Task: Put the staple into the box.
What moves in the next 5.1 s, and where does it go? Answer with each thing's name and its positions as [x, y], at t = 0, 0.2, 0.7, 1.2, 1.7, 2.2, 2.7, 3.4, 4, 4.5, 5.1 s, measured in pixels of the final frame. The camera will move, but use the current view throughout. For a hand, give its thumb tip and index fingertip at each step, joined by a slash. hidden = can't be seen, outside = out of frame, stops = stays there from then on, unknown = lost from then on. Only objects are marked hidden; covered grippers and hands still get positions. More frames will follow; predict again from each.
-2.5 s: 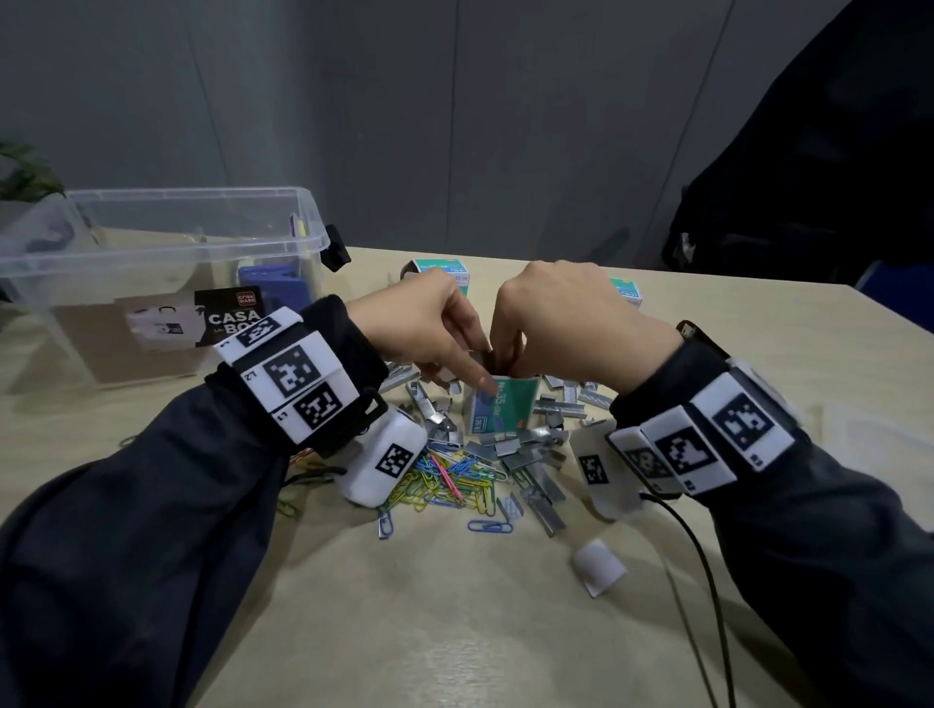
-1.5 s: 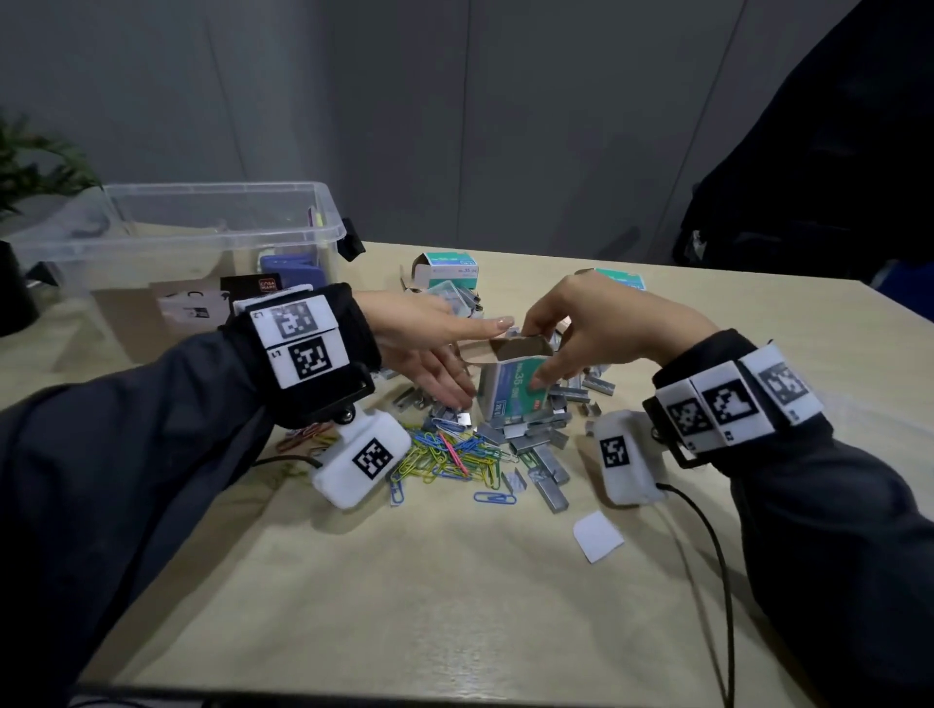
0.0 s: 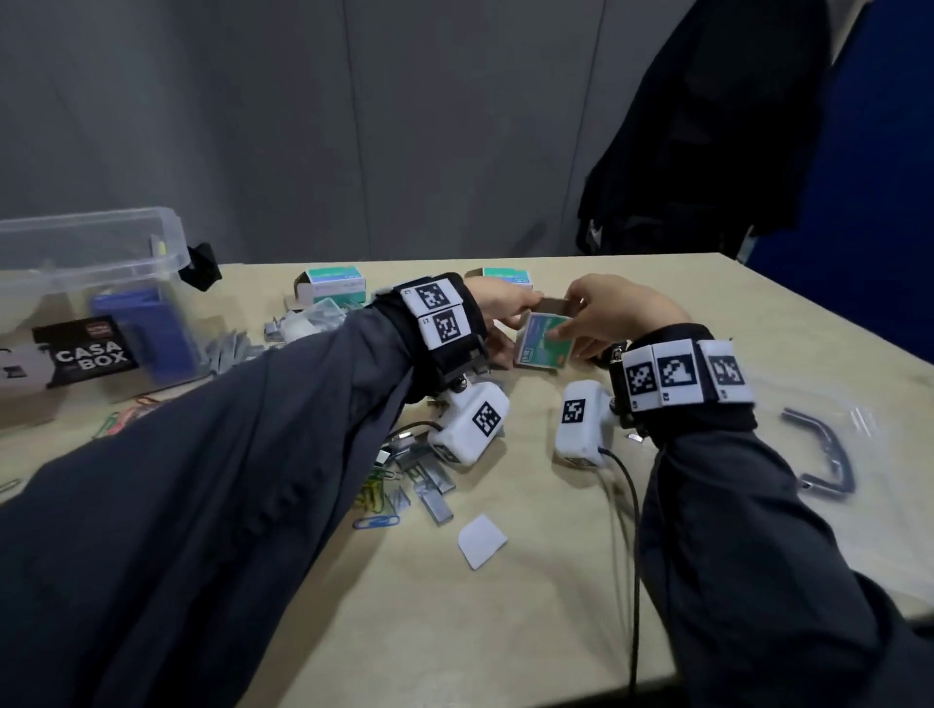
silver staple strip: hidden hidden hidden hidden hidden hidden [337, 301] [370, 276] [408, 250] [561, 284] hidden
silver staple strip: hidden hidden hidden hidden hidden hidden [387, 273] [375, 277] [411, 250] [561, 284] hidden
left hand: [545, 293]/[532, 319] [551, 310]/[529, 335] [465, 346]/[478, 338] [458, 349]/[443, 331] [342, 292]/[324, 287] [320, 310]/[321, 309] [321, 299]/[332, 299] [346, 268]/[344, 264] [390, 250]/[390, 244] [542, 323]/[530, 293] [546, 328]/[533, 308]
right hand: [551, 334]/[562, 328] [554, 349]/[564, 336] [550, 346]/[548, 287] [508, 316]/[522, 253] [443, 308]/[450, 317] [431, 345]/[438, 329] [396, 272]/[396, 264] [380, 291]/[370, 262] [435, 246]/[435, 242] [575, 273]/[579, 272] [561, 308]/[583, 292]

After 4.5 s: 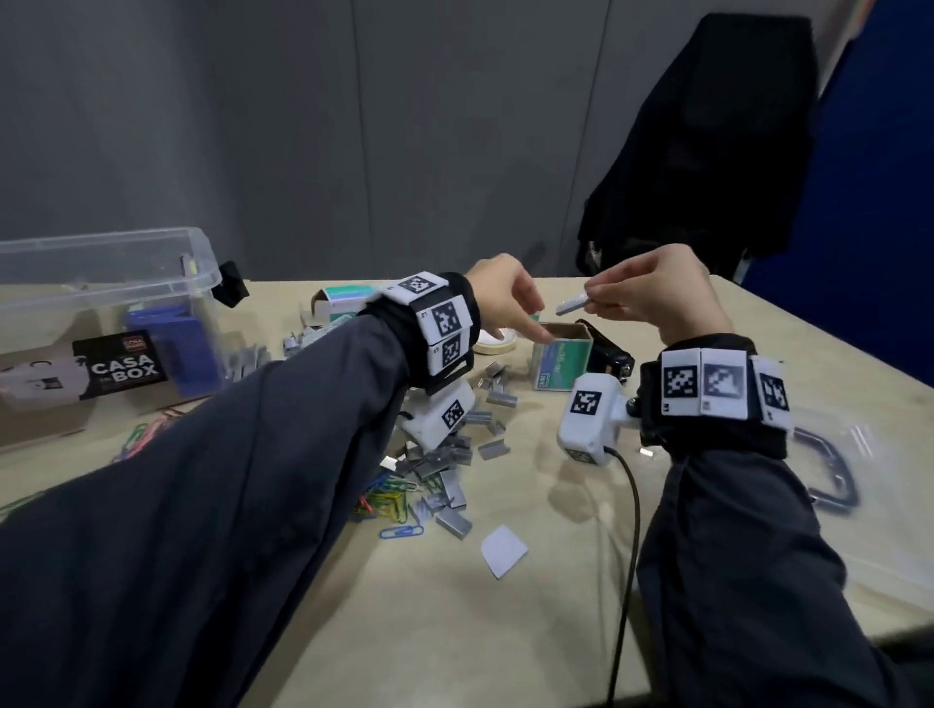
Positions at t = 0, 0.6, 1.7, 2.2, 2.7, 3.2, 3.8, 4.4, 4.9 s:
silver staple strip: hidden hidden hidden hidden [416, 373] [437, 372] [463, 364] [466, 314] [485, 283]
left hand: [554, 340]/[542, 312] [557, 345]/[544, 327] [482, 310]/[480, 306] [401, 351]/[408, 350] [397, 350]/[404, 346] [406, 374]/[386, 360] [420, 383]/[402, 376] [462, 292]/[447, 331] [465, 293]/[468, 285]
right hand: [586, 293]/[589, 293] [571, 327]/[591, 311] [527, 284]/[528, 281] [455, 378]/[440, 366] [442, 394]/[450, 382] [451, 391]/[458, 378] [468, 349]/[478, 359] [473, 319]/[475, 307] [499, 291]/[492, 277]

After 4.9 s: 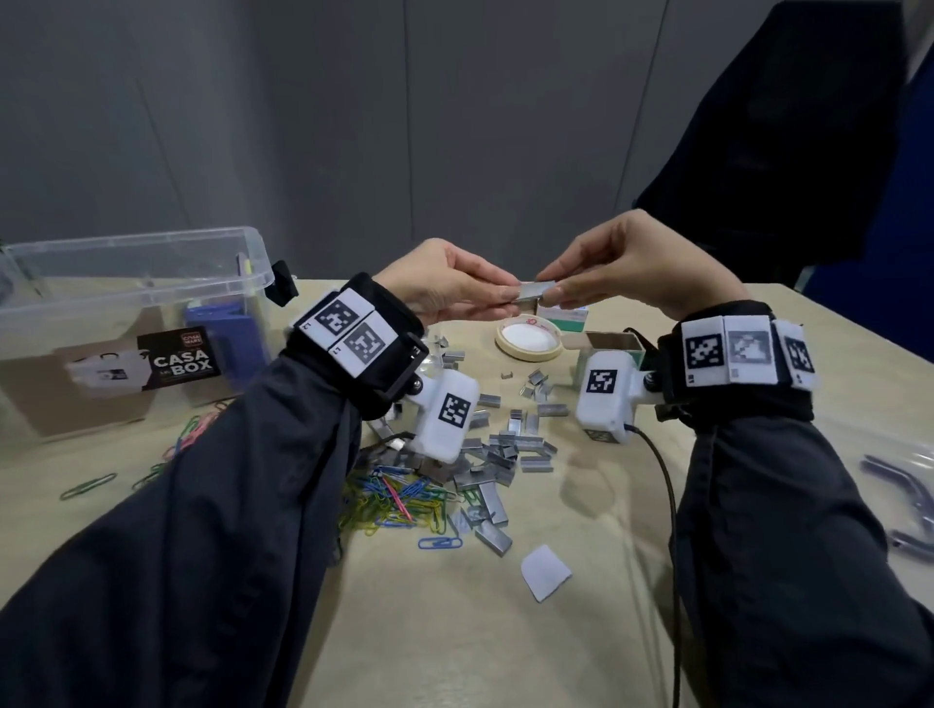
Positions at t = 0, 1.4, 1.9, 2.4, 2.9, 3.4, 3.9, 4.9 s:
open green staple box: [609, 352] [615, 373] [609, 351] stops
silver staple strip: hidden hidden hidden hidden hidden hidden [322, 297] [303, 289]
left hand: [513, 300]/[516, 292] [582, 351]/[585, 348] [502, 300]/[504, 299] [331, 333]/[335, 334] [370, 373]/[362, 370] [355, 355]/[363, 359] [312, 295]/[314, 292] [285, 275]/[293, 271]
right hand: [550, 300]/[542, 285] [620, 345]/[638, 325] [601, 309]/[613, 300] [451, 364]/[458, 364] [432, 357]/[443, 364] [435, 340]/[452, 348] [376, 330]/[355, 322] [337, 340]/[366, 340]

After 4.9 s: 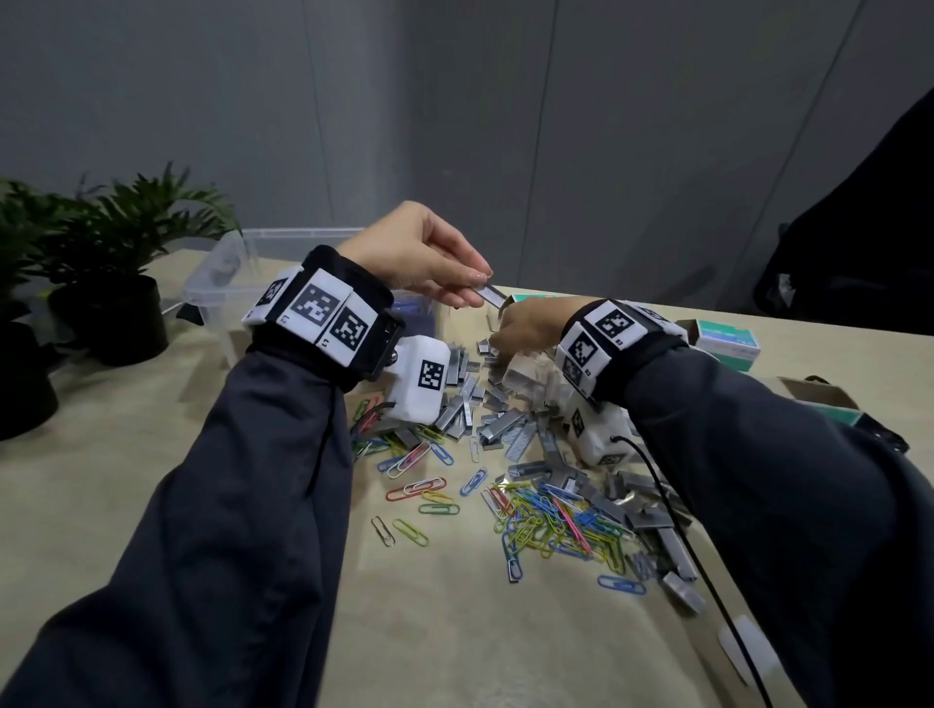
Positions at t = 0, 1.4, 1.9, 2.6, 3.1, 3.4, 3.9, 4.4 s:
silver staple strip: [493, 296] [550, 307] [560, 294] [574, 294] [577, 298] [577, 295] [590, 285] [761, 285]
silver staple strip: hidden [600, 304] [586, 287] [590, 284] [580, 299] [579, 295] [591, 285] [763, 286]
left hand: [482, 282]/[485, 277] [545, 289]/[533, 296] [544, 280]/[543, 284] [558, 281]/[552, 284] [563, 287]/[556, 290] [555, 294]/[554, 290] [565, 289]/[567, 284] [734, 286]/[728, 290]
right hand: [493, 346]/[519, 349] [611, 299]/[626, 301] [608, 274]/[598, 270] [617, 281]/[611, 273] [602, 298]/[598, 288] [604, 295]/[598, 297] [612, 283]/[613, 272] [790, 290]/[792, 272]

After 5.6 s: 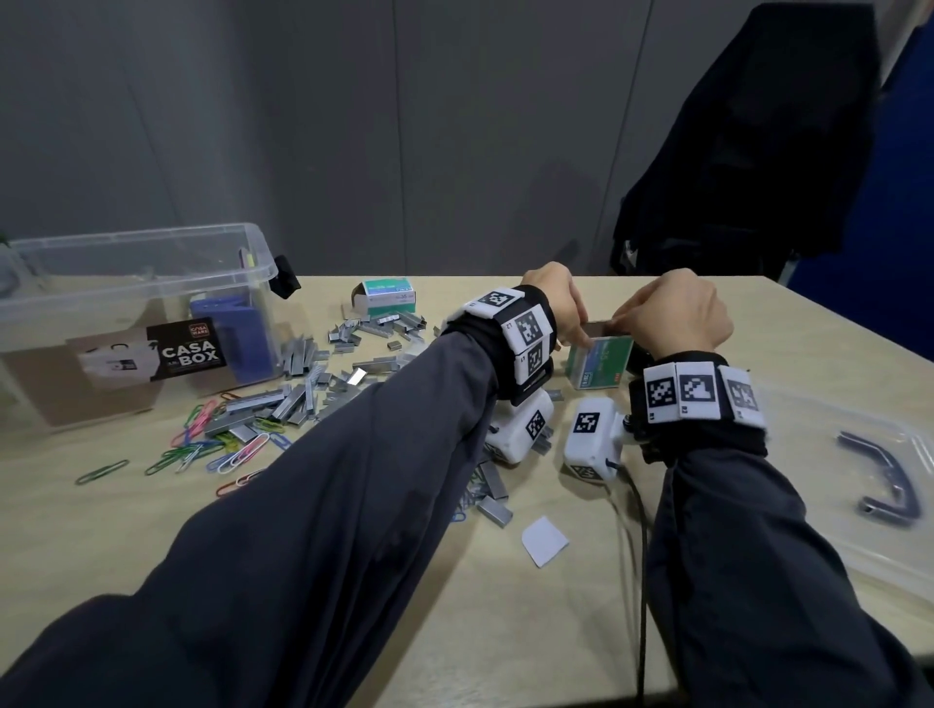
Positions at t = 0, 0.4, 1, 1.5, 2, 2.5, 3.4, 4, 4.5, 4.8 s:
silver staple strip: hidden hidden [481, 381] [462, 373] [437, 354] [431, 285] [439, 258] [479, 249] [608, 266] [612, 316]
left hand: [594, 347]/[584, 327] [497, 313]/[500, 300] [377, 361]/[378, 349] [361, 344]/[359, 342] [401, 375]/[376, 369] [407, 260]/[409, 297] [414, 259]/[414, 256] [456, 252]/[456, 253] [594, 275]/[585, 279] [600, 342]/[581, 318]
right hand: [624, 313]/[635, 308] [552, 295]/[555, 293] [487, 378]/[478, 360] [471, 368]/[477, 365] [452, 334]/[451, 339] [461, 276]/[448, 273] [472, 252]/[464, 254] [505, 242]/[494, 245] [628, 256]/[626, 252] [624, 299]/[637, 295]

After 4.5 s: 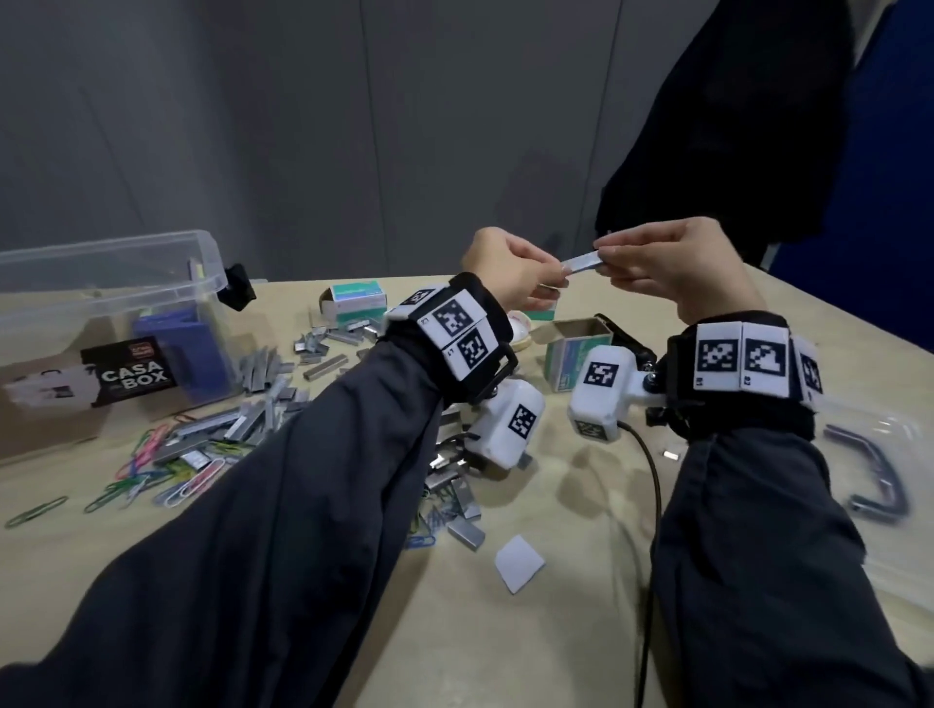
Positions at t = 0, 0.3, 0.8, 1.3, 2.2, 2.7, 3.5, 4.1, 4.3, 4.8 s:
open green staple box: [576, 352] [578, 357] [580, 360] [579, 360] [586, 343] [591, 333] hidden hidden hidden hidden
silver staple strip: [582, 263] [589, 315] hidden hidden hidden hidden hidden hidden hidden hidden
left hand: [568, 274]/[559, 278] [577, 343]/[558, 318] [568, 347]/[559, 327] [573, 346]/[560, 327] [345, 385]/[341, 388] [360, 396]/[336, 381] [357, 311]/[350, 319] [339, 295]/[356, 306] [332, 291]/[350, 311] [353, 309]/[349, 305]
right hand: [602, 252]/[600, 248] [601, 296]/[615, 292] [572, 326]/[596, 311] [589, 328]/[608, 305] [421, 385]/[407, 385] [409, 383]/[393, 380] [377, 326]/[382, 332] [385, 305]/[380, 299] stops

